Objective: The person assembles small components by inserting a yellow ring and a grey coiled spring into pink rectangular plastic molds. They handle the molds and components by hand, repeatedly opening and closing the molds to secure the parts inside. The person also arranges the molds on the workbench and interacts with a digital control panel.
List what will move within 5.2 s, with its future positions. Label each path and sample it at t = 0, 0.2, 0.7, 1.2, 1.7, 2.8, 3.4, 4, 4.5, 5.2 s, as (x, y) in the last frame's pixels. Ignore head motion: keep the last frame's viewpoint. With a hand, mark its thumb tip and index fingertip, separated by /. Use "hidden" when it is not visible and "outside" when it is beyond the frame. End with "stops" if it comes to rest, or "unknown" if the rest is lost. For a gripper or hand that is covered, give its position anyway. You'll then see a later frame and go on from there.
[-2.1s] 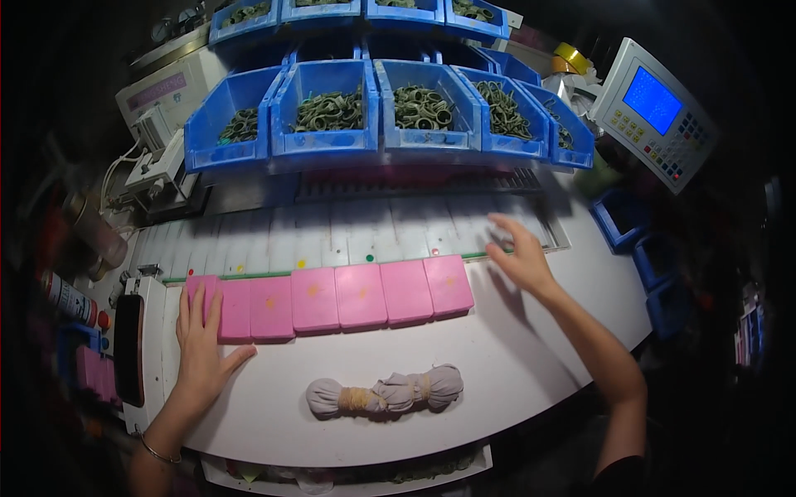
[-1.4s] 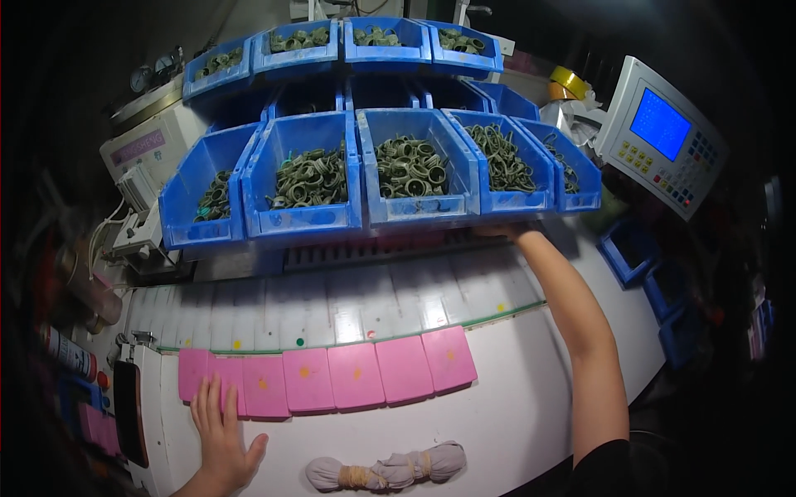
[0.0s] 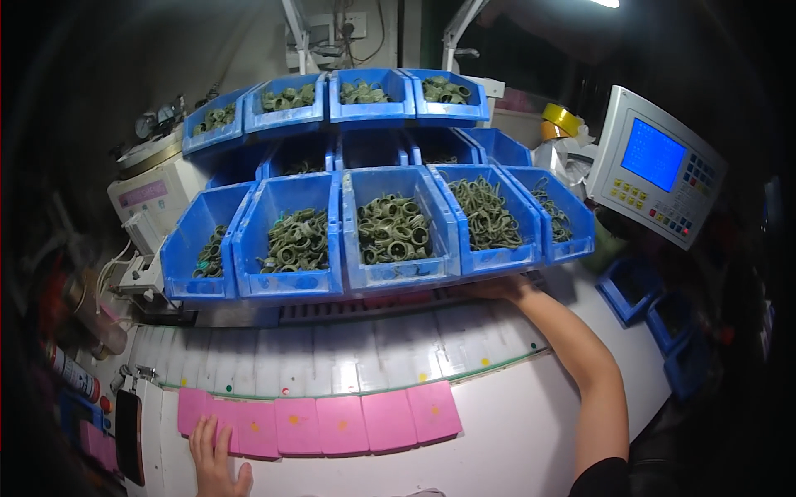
pink rectangular mold: hidden hidden (471, 320) (317, 429) (359, 418) hidden hidden hidden hidden hidden
left hand: (244, 466)/(223, 427) (243, 465)/(223, 427) (241, 467)/(223, 433) (332, 462)/(288, 400) (373, 455)/(333, 387) unknown
right hand: (458, 281)/(453, 264) (457, 282)/(453, 260) (477, 337)/(491, 296) (315, 456)/(300, 400) (380, 446)/(342, 385) outside/(351, 479) (457, 430)/(447, 395) (438, 436)/(433, 384) (444, 431)/(439, 381) (458, 406)/(442, 373)

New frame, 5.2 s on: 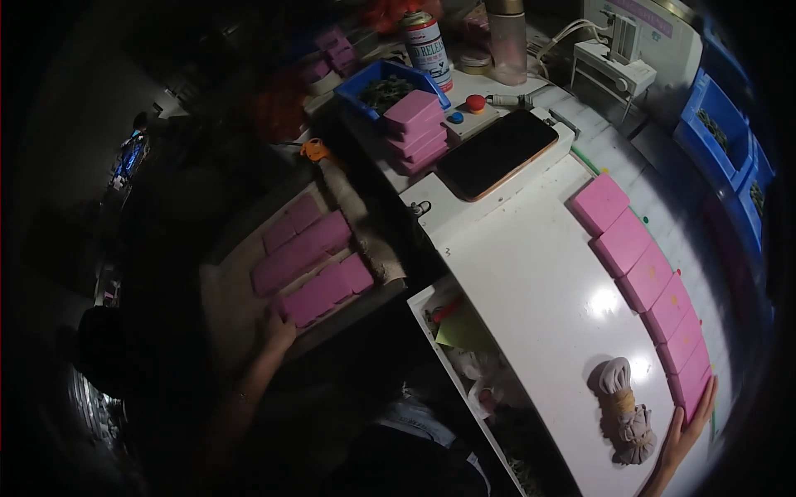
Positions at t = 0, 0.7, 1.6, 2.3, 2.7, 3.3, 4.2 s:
pink rectangular mold with yellow mark: (696, 391) (699, 396) (612, 344) (565, 340) (611, 384) (624, 412) (618, 401)
grey cloth powder pouch with rubber bands: (624, 410) (624, 410) (624, 410) (624, 410) (663, 424) (666, 430) (666, 430)
left hand: (293, 312)/(274, 297) (295, 308)/(292, 282) (595, 384)/(602, 333) (562, 376)/(585, 301) (596, 426)/(636, 356) (602, 430)/(647, 379) (606, 423)/(642, 367)
right hand: (686, 406)/(712, 377) (673, 417)/(720, 383) unknown

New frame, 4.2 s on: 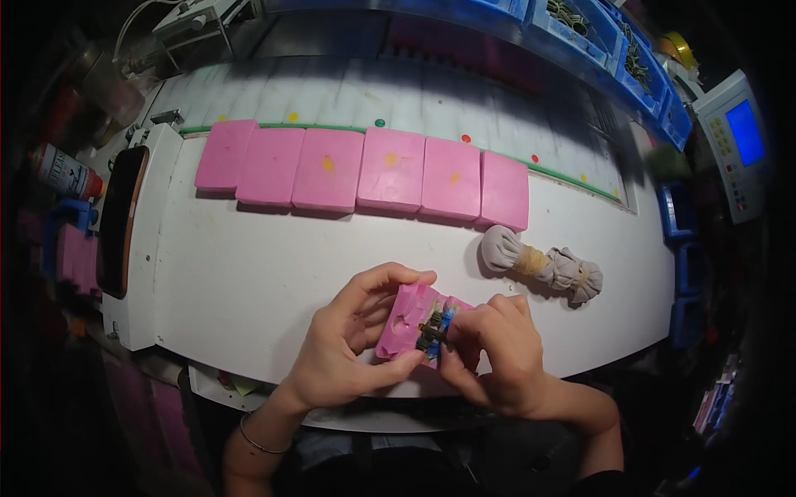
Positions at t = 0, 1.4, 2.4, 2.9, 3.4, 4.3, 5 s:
pink rectangular mold with yellow mark: (420, 326) (413, 312) (389, 299) (389, 299) (389, 299) (362, 227) (390, 368)
grey-green wax ring with stem: (433, 332) (454, 398) (417, 411) (427, 409) (450, 405) hidden hidden
left hand: (424, 365)/(413, 271) (397, 354)/(397, 270) (409, 427)/(405, 406) (411, 419)/(406, 410) (431, 415)/(436, 399) (370, 262)/(342, 190) (383, 365)/(367, 303)
right hand: (451, 350)/(451, 330) (472, 389)/(500, 373) (439, 412)/(451, 402) (449, 404)/(451, 414) (477, 404)/(463, 396) (531, 244)/(522, 232) (402, 371)/(392, 349)

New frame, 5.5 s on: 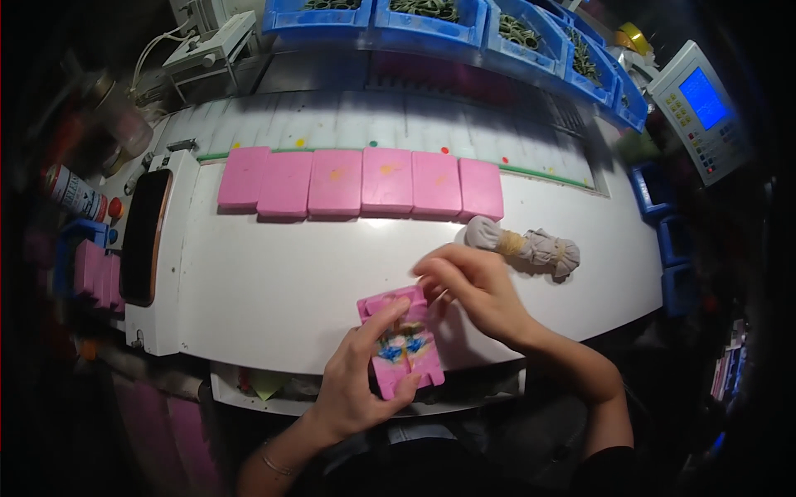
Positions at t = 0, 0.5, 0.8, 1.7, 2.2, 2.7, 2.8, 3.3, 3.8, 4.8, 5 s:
pink rectangular mold with yellow mark: (402, 342) (427, 316) (427, 320) (418, 311) (421, 314) (421, 312) (421, 311) (428, 297) (448, 312) (212, 95) (202, 98)
grey cloth powder pouch with rubber bands: (522, 246) (508, 280) (491, 306) (485, 309) (473, 301) (477, 303) (476, 299) (516, 294) (528, 307) stops
left hand: (418, 374)/(395, 309) (434, 349)/(415, 261) (431, 350)/(410, 263) (433, 356)/(415, 268) (429, 352)/(414, 268) (430, 351)/(394, 256) (430, 352)/(392, 256) (435, 338)/(416, 258) (446, 343)/(418, 302) (226, 119)/(227, 126) (214, 114)/(193, 112)
right hand: (438, 268)/(430, 265) (524, 302)/(498, 254) (492, 321)/(455, 298) (489, 325)/(454, 304) (478, 328)/(437, 301) (468, 334)/(430, 300) (470, 333)/(431, 298) (530, 328)/(501, 284) (452, 338)/(450, 295) (405, 315)/(396, 299) (402, 316)/(390, 305)

